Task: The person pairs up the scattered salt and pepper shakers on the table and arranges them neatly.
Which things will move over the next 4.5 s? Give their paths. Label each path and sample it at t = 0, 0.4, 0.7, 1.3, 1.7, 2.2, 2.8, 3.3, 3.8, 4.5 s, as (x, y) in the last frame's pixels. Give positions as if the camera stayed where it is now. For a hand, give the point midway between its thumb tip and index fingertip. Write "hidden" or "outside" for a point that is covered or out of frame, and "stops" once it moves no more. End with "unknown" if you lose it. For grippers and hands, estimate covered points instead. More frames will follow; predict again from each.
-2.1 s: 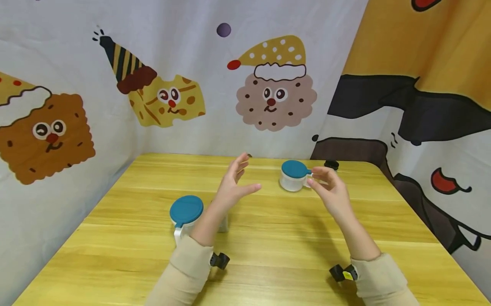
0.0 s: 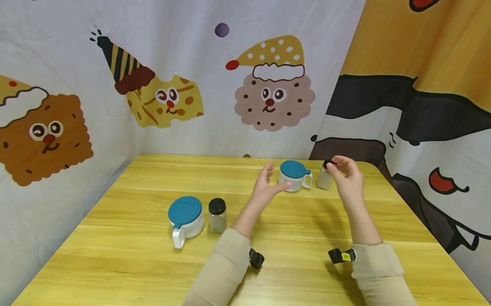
left hand: (283, 171) (287, 170) (288, 169) (290, 168) (289, 168) (290, 170) (290, 171) (291, 170) (292, 169) (296, 171)

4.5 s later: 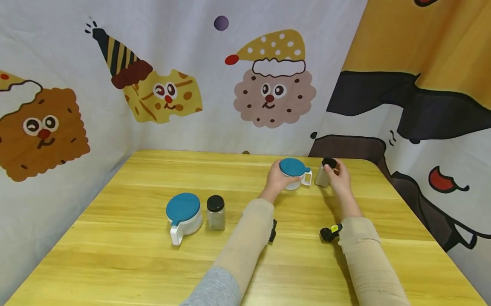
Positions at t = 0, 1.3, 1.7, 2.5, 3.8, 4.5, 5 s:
glass shaker with black cap: (325, 173) (326, 173) (326, 173) (327, 174) (332, 174) stops

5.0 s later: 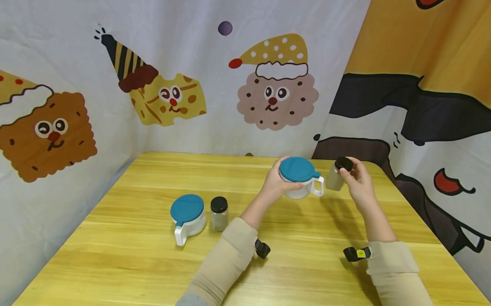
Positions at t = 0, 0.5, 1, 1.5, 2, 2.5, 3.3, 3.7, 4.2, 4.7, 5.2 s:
white container with blue lid and handle: (297, 177) (296, 182) (295, 188) (292, 192) (291, 198) (290, 203) (291, 211) (290, 216) (289, 217) (286, 220) (285, 221)
glass shaker with black cap: (338, 174) (338, 178) (335, 182) (335, 186) (333, 188) (329, 194) (323, 201) (321, 206) (319, 210) (318, 212) (317, 216)
left hand: (299, 170) (298, 175) (297, 181) (295, 186) (294, 191) (292, 196) (293, 204) (292, 208) (292, 210) stops
right hand: (345, 163) (345, 166) (342, 172) (343, 176) (340, 179) (336, 184) (329, 193) (327, 197) (325, 202) (323, 204) (323, 208)

